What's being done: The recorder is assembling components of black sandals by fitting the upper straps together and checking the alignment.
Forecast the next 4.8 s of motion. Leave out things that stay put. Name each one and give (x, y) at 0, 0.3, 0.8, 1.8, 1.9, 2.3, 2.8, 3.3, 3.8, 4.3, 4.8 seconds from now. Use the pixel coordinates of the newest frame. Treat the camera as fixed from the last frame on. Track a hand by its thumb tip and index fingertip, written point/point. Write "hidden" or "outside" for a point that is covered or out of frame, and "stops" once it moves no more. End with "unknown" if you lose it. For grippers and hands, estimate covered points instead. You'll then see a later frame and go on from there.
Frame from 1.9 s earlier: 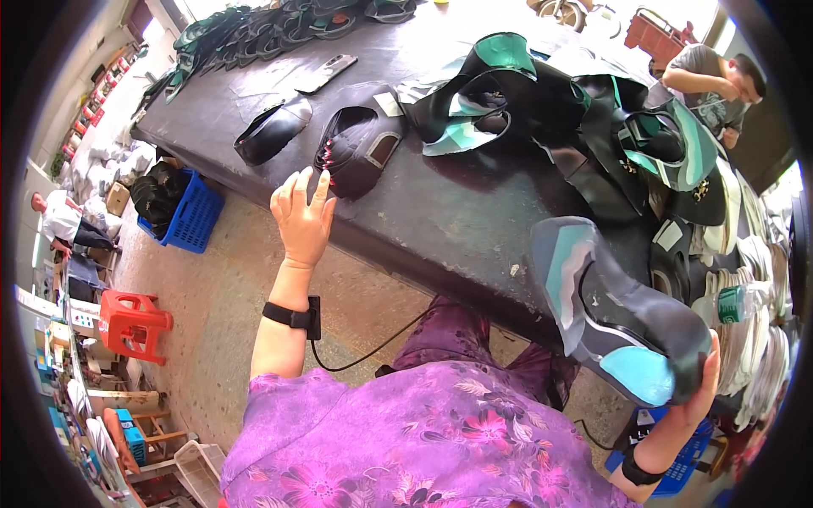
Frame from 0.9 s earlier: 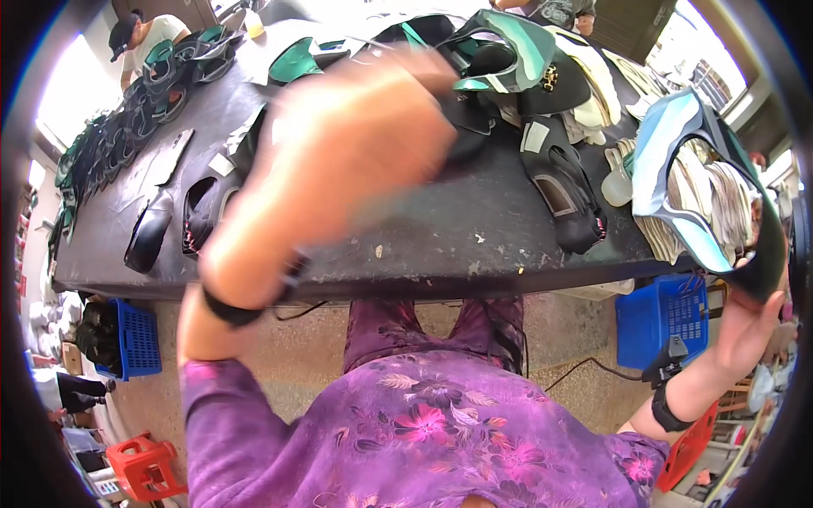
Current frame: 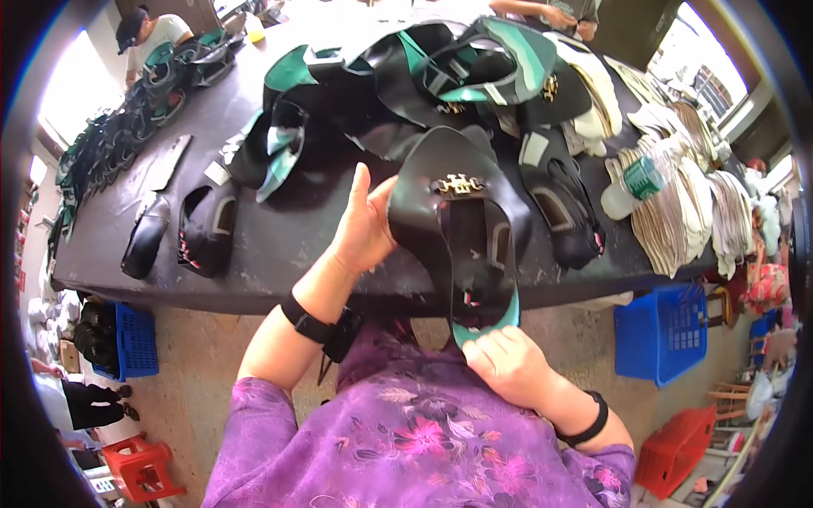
black shoe upper with gold buckle and teal inside: (460, 222) (449, 227) (450, 227) (439, 234) (439, 232) (440, 229) (438, 227) (436, 225) (434, 226) (439, 235) (459, 271)
black shoe lining with pink heel tab: (483, 254) (483, 254) (483, 254) (463, 245) (463, 244) (467, 241) (464, 239) (457, 236) (457, 235) (463, 248) (440, 270)
left hand: (374, 165)/(430, 176) (412, 199)/(422, 176) (416, 224)/(416, 182) (449, 332)/(456, 301) (449, 331)/(456, 299) (452, 323)/(453, 291) (450, 320)/(446, 290) (447, 324)/(442, 300) (451, 324)/(440, 309) (426, 346)/(430, 328) (405, 361)/(392, 347)
right hand: (475, 363)/(471, 351) (465, 364)/(461, 331) (464, 355)/(455, 304) (463, 338)/(470, 300) (464, 332)/(469, 298) (466, 325)/(469, 291) (461, 324)/(466, 290) (458, 327)/(464, 301) (465, 322)/(471, 299) (450, 334)/(449, 301) (475, 295)/(456, 281)

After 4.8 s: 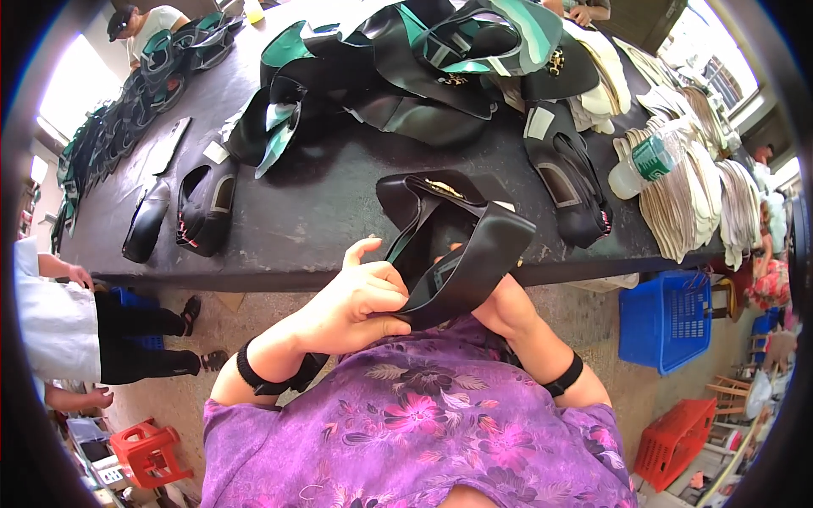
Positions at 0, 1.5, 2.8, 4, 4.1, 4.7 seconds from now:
black shoe upper with gold buckle and teal inside: (460, 244) (457, 269) (395, 209) (407, 248) (404, 245) (406, 256)
black shoe lining with pink heel tab: (438, 241) (445, 285) (376, 208) (405, 238) (404, 237) (432, 241)
left hand: (403, 337)/(390, 322) (400, 348)/(393, 335) (288, 211)/(308, 240) (300, 211)/(326, 218) (298, 210)/(324, 217) (295, 208)/(319, 233)
right hand: (477, 270)/(457, 254) (495, 244)/(473, 243) (484, 210)/(490, 200) (507, 288)/(486, 259) (506, 271)/(486, 244) (519, 227)/(506, 217)

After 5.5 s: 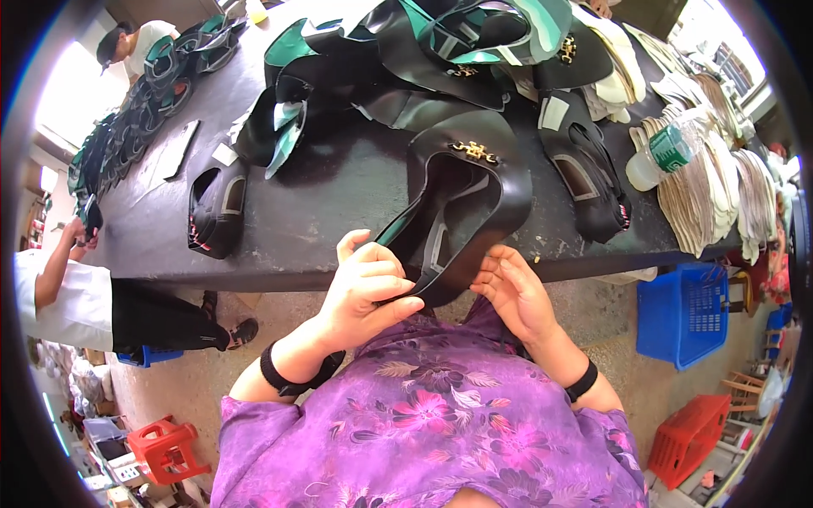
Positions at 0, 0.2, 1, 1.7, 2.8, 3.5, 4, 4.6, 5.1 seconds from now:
black shoe upper with gold buckle and teal inside: (464, 203) (469, 217) (454, 248) (457, 249) (462, 244) (484, 226) (455, 193) (476, 198) (454, 181)
black shoe lining with pink heel tab: (445, 222) (447, 231) (434, 241) (441, 242) (439, 248) (456, 242) (472, 208) (486, 240) (485, 290)
left hand: (417, 309)/(406, 295) (410, 314)/(396, 302) (397, 306)/(389, 304) (393, 310)/(398, 300) (446, 321)/(437, 312) (433, 340)/(420, 322) (450, 336)/(449, 315) (457, 233)/(461, 230) (455, 272)/(458, 264)
right hand: (504, 263)/(488, 247) (479, 266)/(453, 259) (506, 258)/(480, 244) (496, 293)/(483, 247) (481, 269)/(475, 242) (520, 225)/(520, 197) (506, 202)/(522, 155) (482, 333)/(490, 326) (508, 342)/(515, 334)

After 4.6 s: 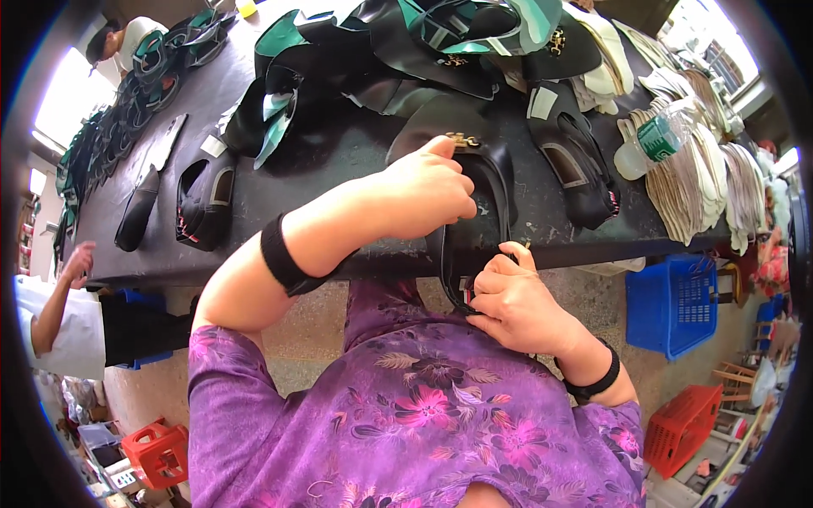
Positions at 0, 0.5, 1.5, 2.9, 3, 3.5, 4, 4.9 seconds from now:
black shoe upper with gold buckle and teal inside: (467, 184) (446, 167) (475, 211) (479, 255) (483, 244) (442, 203) (438, 194) (451, 214)
black shoe lining with pink heel tab: (478, 226) (477, 277) (496, 263) (506, 248) (512, 227) (475, 196) (465, 206) hidden
left hand: (449, 219)/(453, 216) (447, 259)/(450, 250) (465, 249)/(471, 243) (460, 260)/(474, 244) (461, 257)/(476, 242) (423, 234)/(429, 198) (378, 191)/(414, 179) (424, 205)/(432, 204)
right hand: (475, 319)/(484, 312) (502, 328)/(508, 320) (530, 335)/(543, 323) (517, 301)/(513, 279) (494, 287)/(495, 262) (454, 262)/(465, 256) (440, 265)/(452, 253) (459, 287)/(467, 277)

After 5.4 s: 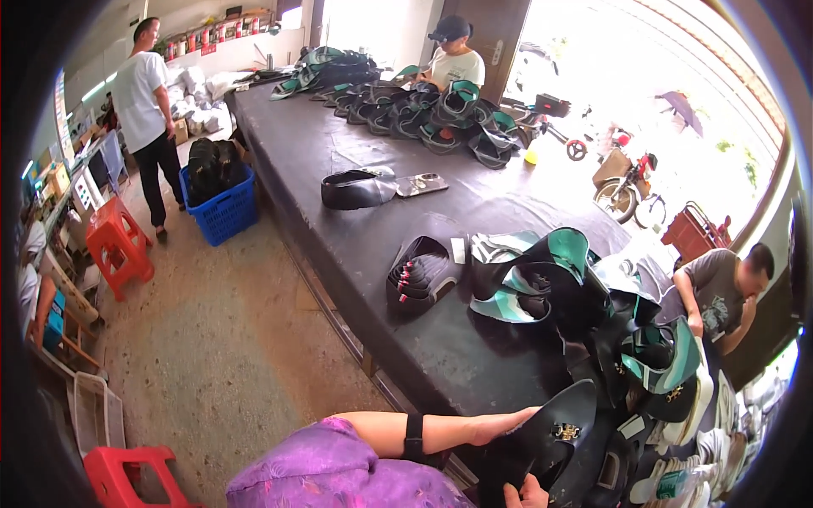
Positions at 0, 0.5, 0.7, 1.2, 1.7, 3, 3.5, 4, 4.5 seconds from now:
black shoe upper with gold buckle and teal inside: (549, 451) (558, 452) (555, 452) (550, 435) (554, 441) (578, 472) (593, 477) (555, 438) (553, 431)
black shoe lining with pink heel tab: hidden hidden hidden (565, 444) (560, 455) outside (540, 503) (569, 426) (561, 425)
left hand: (534, 421)/(546, 434) (538, 454)/(544, 449) (549, 451)/(558, 447) (549, 418)/(553, 406) (543, 422)/(554, 394) (575, 438)/(595, 421) (582, 442)/(598, 439) (505, 425)/(523, 425) (487, 458)/(515, 442)
right hand: (507, 484)/(516, 481) (518, 482)/(523, 480) (520, 489)/(525, 479) (519, 471)/(533, 454) (512, 479)/(534, 458) (618, 495)/(606, 452) outside/(611, 476) (523, 488)/(529, 462) (509, 489)/(533, 461)

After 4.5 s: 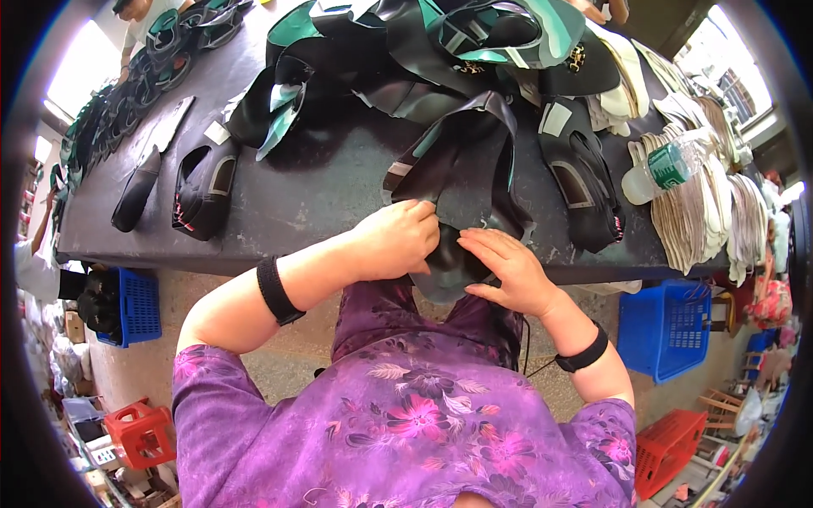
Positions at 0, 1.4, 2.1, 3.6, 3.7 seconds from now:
black shoe upper with gold buckle and teal inside: (457, 190) (463, 192) (453, 213) (506, 201) (500, 203)
black shoe lining with pink heel tab: (460, 178) (466, 186) (469, 206) (502, 207) (497, 209)
left hand: (416, 273)/(428, 234) (428, 280)/(457, 245) (339, 251)/(362, 230) (422, 205)/(450, 181) (413, 207)/(436, 182)
right hand: (471, 286)/(462, 240) (469, 290)/(454, 283) (496, 251)/(495, 205) (559, 190)/(558, 183) (559, 183)/(557, 177)

